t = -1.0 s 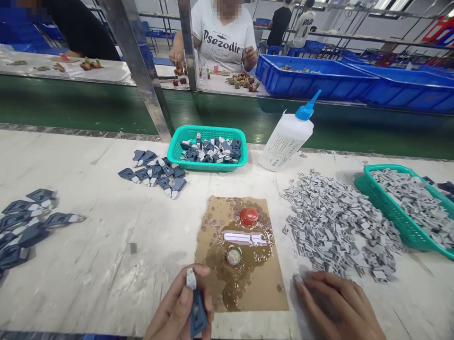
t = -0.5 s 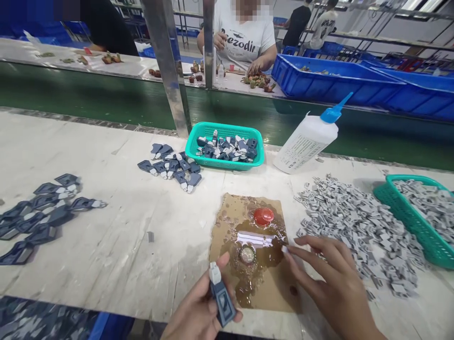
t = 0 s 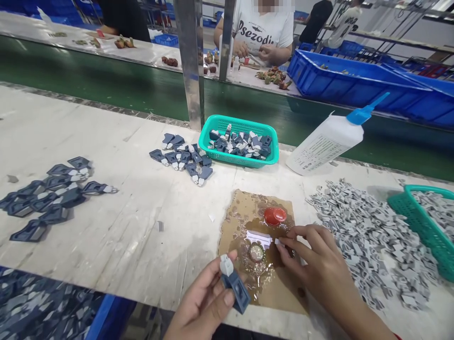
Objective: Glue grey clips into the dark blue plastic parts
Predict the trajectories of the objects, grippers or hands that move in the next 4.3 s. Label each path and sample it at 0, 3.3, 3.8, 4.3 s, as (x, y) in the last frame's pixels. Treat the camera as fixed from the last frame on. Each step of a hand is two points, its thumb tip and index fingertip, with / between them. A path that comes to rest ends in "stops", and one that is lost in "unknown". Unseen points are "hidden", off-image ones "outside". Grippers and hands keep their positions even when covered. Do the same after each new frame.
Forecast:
dark blue plastic part with grey tip: (204, 175) hidden hidden (199, 294)
small grey clip: hidden hidden (318, 273) (282, 247)
right hand: (284, 243)/(282, 241) (338, 284)/(334, 274) (327, 277)/(326, 273) (292, 248)/(289, 249)

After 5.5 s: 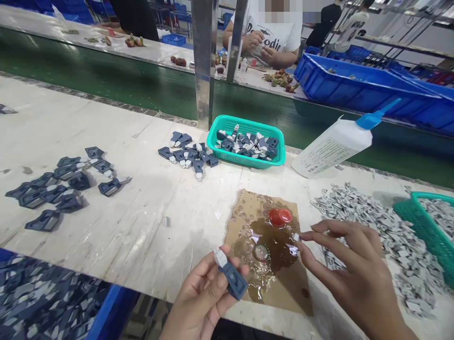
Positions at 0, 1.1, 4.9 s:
dark blue plastic part with grey tip: (231, 275) (258, 289) hidden
small grey clip: (296, 237) (267, 290) hidden
left hand: (234, 270)/(226, 248) (262, 286)/(266, 280) (200, 245)/(189, 232)
right hand: (300, 239)/(298, 237) (281, 293)/(273, 291) (333, 265)/(329, 262)

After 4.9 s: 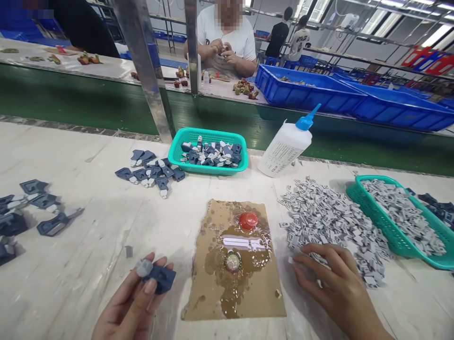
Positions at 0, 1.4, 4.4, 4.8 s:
dark blue plastic part with grey tip: (157, 275) (172, 294) hidden hidden
small grey clip: (291, 260) (253, 243) hidden hidden
dark blue plastic part with grey tip: (163, 185) (163, 185) hidden (117, 210)
left hand: (155, 277)/(148, 263) (168, 291)/(172, 269) (151, 194)/(171, 195) (112, 202)/(115, 203)
right hand: (297, 263)/(293, 260) (260, 246)/(258, 244) unknown

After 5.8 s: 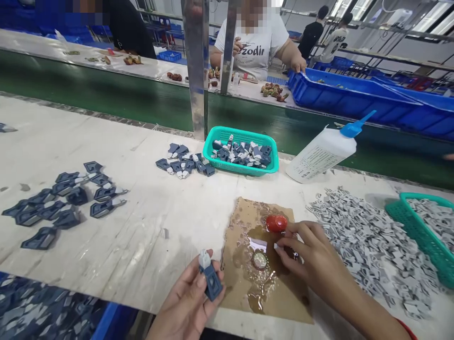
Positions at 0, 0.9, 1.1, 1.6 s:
dark blue plastic part with grey tip: (210, 277) (216, 276) (218, 275) (250, 283)
small grey clip: (277, 246) (285, 246) (284, 243) (270, 286)
right hand: (283, 246)/(279, 247) (289, 246)/(287, 247) (288, 244)/(285, 245) (278, 287)/(275, 284)

